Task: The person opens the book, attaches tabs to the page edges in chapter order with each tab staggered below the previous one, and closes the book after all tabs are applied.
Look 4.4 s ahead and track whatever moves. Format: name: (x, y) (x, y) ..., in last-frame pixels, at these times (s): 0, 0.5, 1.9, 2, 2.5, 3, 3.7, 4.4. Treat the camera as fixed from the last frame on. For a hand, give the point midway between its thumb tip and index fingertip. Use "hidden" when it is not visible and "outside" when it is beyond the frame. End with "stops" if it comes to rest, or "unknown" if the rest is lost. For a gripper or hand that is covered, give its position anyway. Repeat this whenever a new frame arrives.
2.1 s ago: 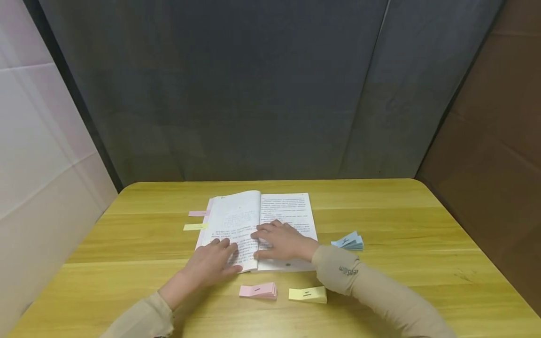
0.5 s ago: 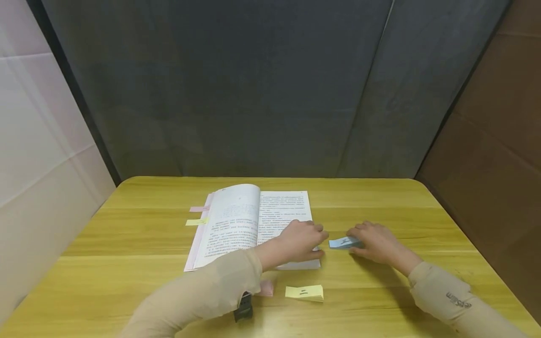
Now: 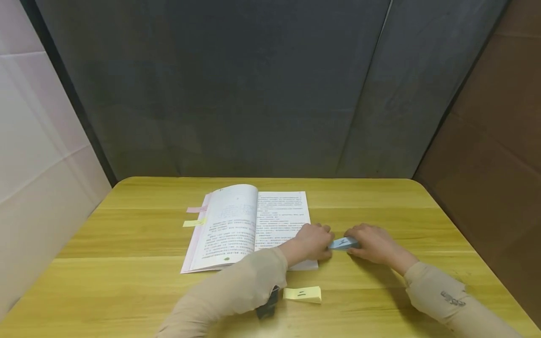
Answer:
blue sticky tab pad: (344, 244) (343, 245) (296, 246) stops
left hand: (315, 246) (317, 243) (270, 249) stops
right hand: (334, 244) (333, 246) (292, 246) (291, 247) (292, 240) (294, 235) (288, 240) (296, 237)

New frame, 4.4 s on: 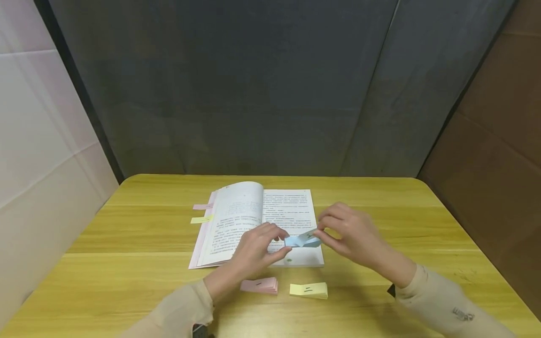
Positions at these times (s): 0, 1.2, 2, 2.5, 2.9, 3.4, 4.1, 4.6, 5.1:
blue sticky tab pad: (302, 242) (351, 263) (352, 277) stops
single blue sticky tab: (305, 236) (373, 213) (369, 214) (352, 214) (338, 216) (325, 230) (323, 240) stops
left hand: (278, 243) (323, 261) (324, 277) (311, 256) (288, 239) (285, 241) (294, 251) (303, 254) (309, 259)
right hand: (305, 233) (374, 211) (370, 211) (353, 210) (339, 213) (324, 226) (321, 234) stops

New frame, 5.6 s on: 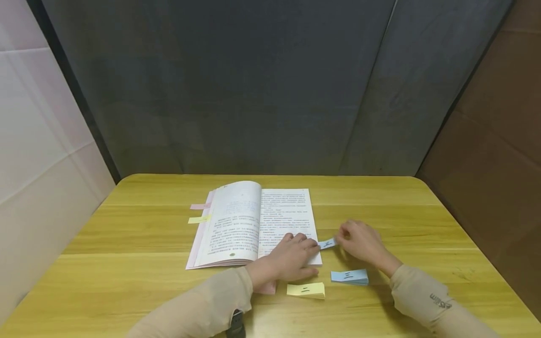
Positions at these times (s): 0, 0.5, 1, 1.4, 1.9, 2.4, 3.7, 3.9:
left hand: (307, 258) (304, 258) (303, 260) (298, 260) (275, 245) (236, 250) (202, 231) (217, 225)
right hand: (327, 239) (328, 240) (326, 238) (329, 231) (325, 226) (305, 241) (301, 252) (300, 253)

